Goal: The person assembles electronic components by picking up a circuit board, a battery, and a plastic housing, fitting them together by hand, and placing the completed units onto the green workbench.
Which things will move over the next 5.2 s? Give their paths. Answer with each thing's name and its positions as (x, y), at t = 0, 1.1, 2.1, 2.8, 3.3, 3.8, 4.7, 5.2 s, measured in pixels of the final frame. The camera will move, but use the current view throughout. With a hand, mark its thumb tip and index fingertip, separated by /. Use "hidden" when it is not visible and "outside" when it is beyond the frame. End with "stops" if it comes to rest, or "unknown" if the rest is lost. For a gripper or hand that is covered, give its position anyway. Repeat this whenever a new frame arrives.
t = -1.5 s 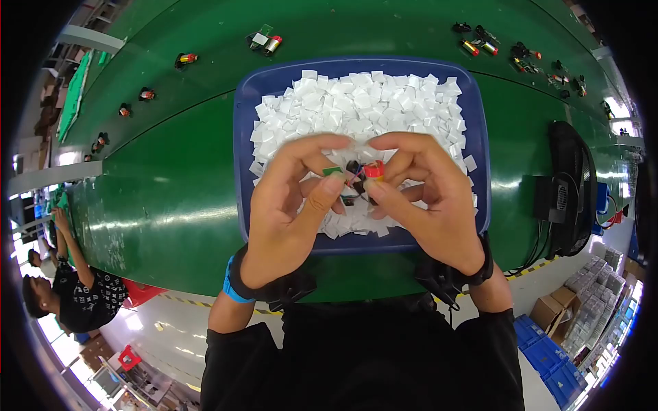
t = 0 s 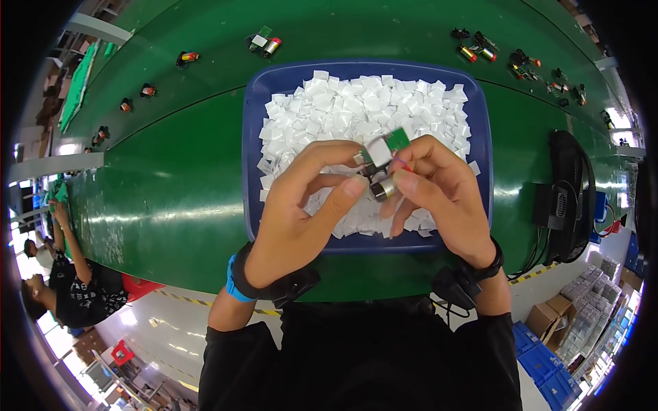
wired circuit board, battery and black housing assembly: (381, 164) (370, 205) (374, 201) (368, 214) (358, 207) (374, 205) (382, 187) (382, 189)
left hand: (357, 184)/(360, 160) (358, 200)/(363, 187) (359, 205)/(375, 172) (367, 218)/(362, 186) (367, 202)/(356, 171) (356, 215)/(361, 197) (358, 188)/(361, 166) (357, 190)/(358, 172)
right hand: (398, 178)/(392, 168) (396, 207)/(423, 210) (391, 235)/(401, 169) (377, 256)/(387, 200) (378, 251)/(391, 215) (400, 210)/(399, 193) (393, 196)/(396, 183) (391, 197)/(394, 186)

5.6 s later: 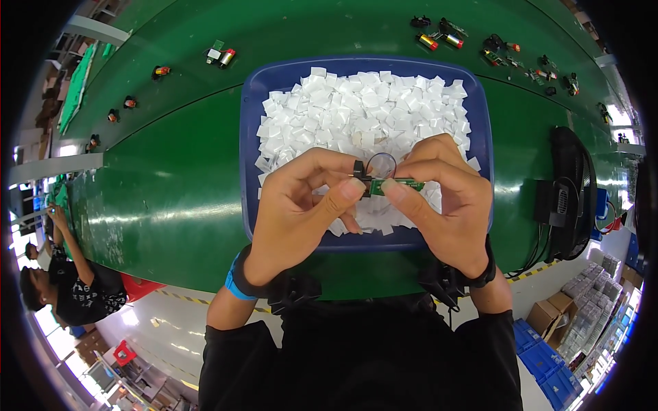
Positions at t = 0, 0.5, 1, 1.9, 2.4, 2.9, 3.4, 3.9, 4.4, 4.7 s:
wired circuit board, battery and black housing assembly: (379, 184) (378, 186) (375, 194) (335, 192) (330, 200) (348, 178) (332, 166) (332, 172) (356, 176) (362, 193)
left hand: (358, 186)/(359, 168) (360, 194)/(356, 170) (364, 204)/(360, 185) (311, 192)/(313, 173) (305, 205)/(314, 189) (335, 203)/(336, 185) (318, 172)/(326, 160) (329, 190)/(327, 168) (352, 207)/(345, 174) (353, 223)/(352, 190)
right hand: (390, 194)/(395, 182) (386, 200)/(391, 186) (383, 213)/(382, 195) (373, 216)/(372, 197) (365, 227)/(372, 210) (382, 201)/(381, 196) (365, 203)/(363, 181) (358, 185)/(374, 177) (417, 148)/(422, 123) (388, 200)/(383, 170)

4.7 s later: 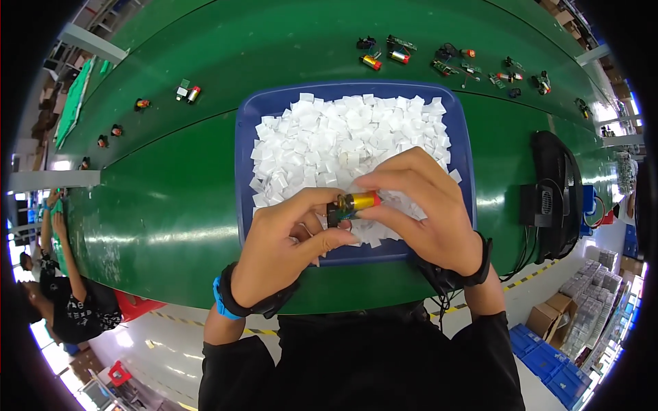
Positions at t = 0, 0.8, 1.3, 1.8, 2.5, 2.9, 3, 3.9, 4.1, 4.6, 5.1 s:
wired circuit board, battery and black housing assembly: (350, 207) (326, 222) (339, 248) (329, 226) (324, 217) (332, 215) (333, 215) (301, 214) (324, 221) (323, 218) (298, 207)
left hand: (342, 236)/(340, 205) (339, 218)/(334, 193) (341, 239)/(350, 235) (332, 216)/(347, 213) (337, 218)/(350, 195) (351, 233)/(359, 198) (354, 231)/(360, 197) (334, 226)/(331, 189) (337, 234)/(332, 192) (340, 237)/(340, 196) (338, 203)/(342, 200)
right hand: (373, 212)/(366, 184) (359, 228)/(354, 214) (370, 245)/(373, 238) (370, 234)/(365, 226) (384, 224)/(360, 207) (397, 219)/(370, 199) (397, 220)/(369, 197) (368, 237)/(382, 200) (354, 249)/(368, 218) (355, 228)/(369, 199) (357, 248)/(353, 200)

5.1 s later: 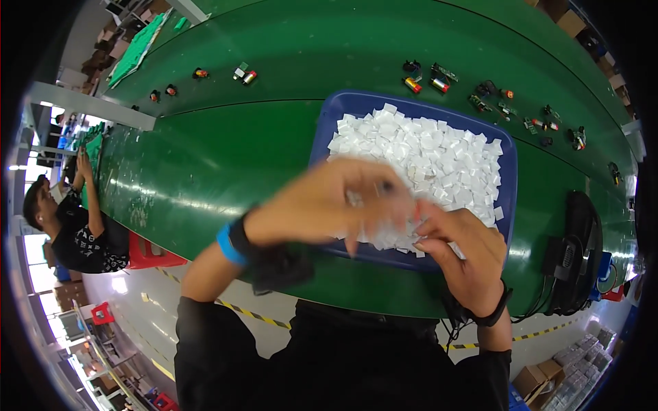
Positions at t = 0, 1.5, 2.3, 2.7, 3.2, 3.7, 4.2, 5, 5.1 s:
wired circuit board, battery and black housing assembly: (393, 197) (308, 51) stops
wired circuit board, battery and black housing assembly: (245, 74) (456, 220) (442, 229) (452, 211) (451, 221) (446, 209) (451, 225) (441, 210) (442, 207)
left hand: (406, 207)/(405, 206) (423, 227)/(418, 230) (411, 209)/(410, 188) (414, 228)/(419, 213) (413, 226)/(413, 202) (408, 207)/(416, 204) (412, 215)/(419, 213) (399, 196)/(426, 199) (398, 192)/(423, 196)
right hand: (409, 251)/(421, 207) (439, 224)/(450, 209) (464, 206)/(455, 221) (479, 195)/(466, 209) (448, 232)/(464, 210) (449, 218)/(464, 206) (452, 236)/(464, 219) (445, 217)/(460, 205) (454, 213)/(466, 202)

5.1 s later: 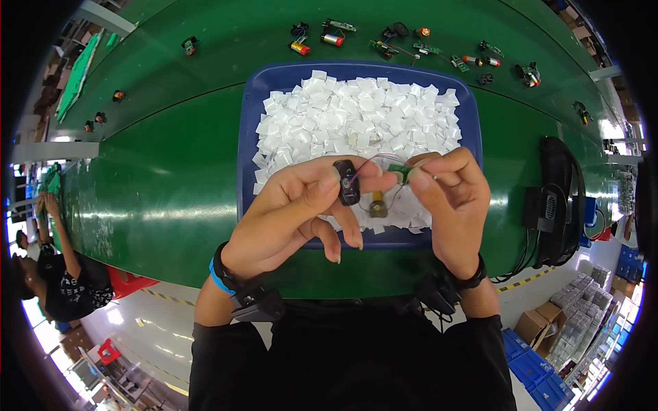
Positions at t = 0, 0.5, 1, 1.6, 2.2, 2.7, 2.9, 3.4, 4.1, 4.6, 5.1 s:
wired circuit board, battery and black housing assembly: (374, 185) (378, 197) (378, 197) (375, 185) (383, 177) (373, 189) (380, 196) (381, 199) stops
left hand: (330, 169)/(368, 167) (345, 173)/(368, 169) (355, 189)/(369, 169) (337, 169)/(378, 177) (331, 162)/(369, 161) (336, 166)/(370, 163) (360, 195)/(376, 171) (360, 194)/(377, 167) (361, 194)/(378, 170) (363, 197)/(378, 172) (364, 208)/(380, 174)
right hand: (409, 180)/(422, 166) (408, 201)/(423, 183) (397, 202)/(412, 186) (405, 182)/(417, 174) (427, 163)/(426, 155) (403, 191)/(413, 171) (404, 195)/(417, 175) (404, 197)/(422, 184) (400, 199)/(418, 186) (400, 200)/(419, 189) (397, 211)/(418, 195)

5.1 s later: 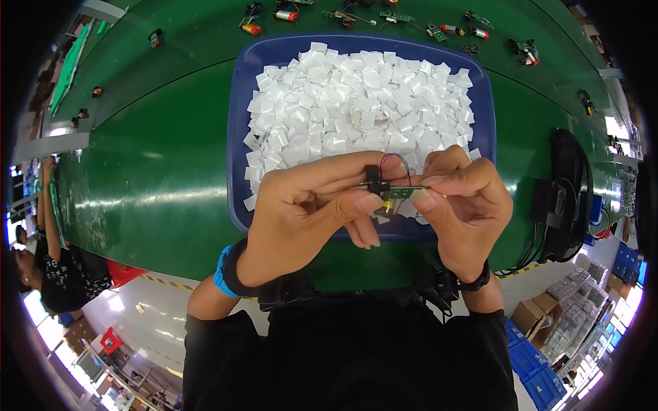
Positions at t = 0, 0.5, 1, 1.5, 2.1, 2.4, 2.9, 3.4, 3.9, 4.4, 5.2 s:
wired circuit board, battery and black housing assembly: (389, 191) (386, 197) (384, 188) (379, 189) (376, 193) (382, 166) (391, 175) (381, 178) (385, 165) (375, 189) (362, 191)
left hand: (370, 198)/(388, 159) (377, 199)/(383, 170) (361, 194)/(378, 153) (359, 197)/(378, 162) (359, 202)/(374, 163) (359, 195)/(363, 166) (377, 215)/(373, 186) (374, 213)/(376, 177) (377, 198)/(370, 162) (349, 187)/(357, 177) (348, 196)/(366, 177)
right hand: (406, 202)/(432, 186) (400, 214)/(426, 197) (403, 206)/(408, 173) (400, 199)/(397, 186) (396, 201)/(395, 184) (401, 191)/(402, 174) (413, 209)/(419, 189) (403, 203)/(408, 186) (422, 163)/(421, 136) (393, 210)/(395, 178) (393, 207)/(388, 198)

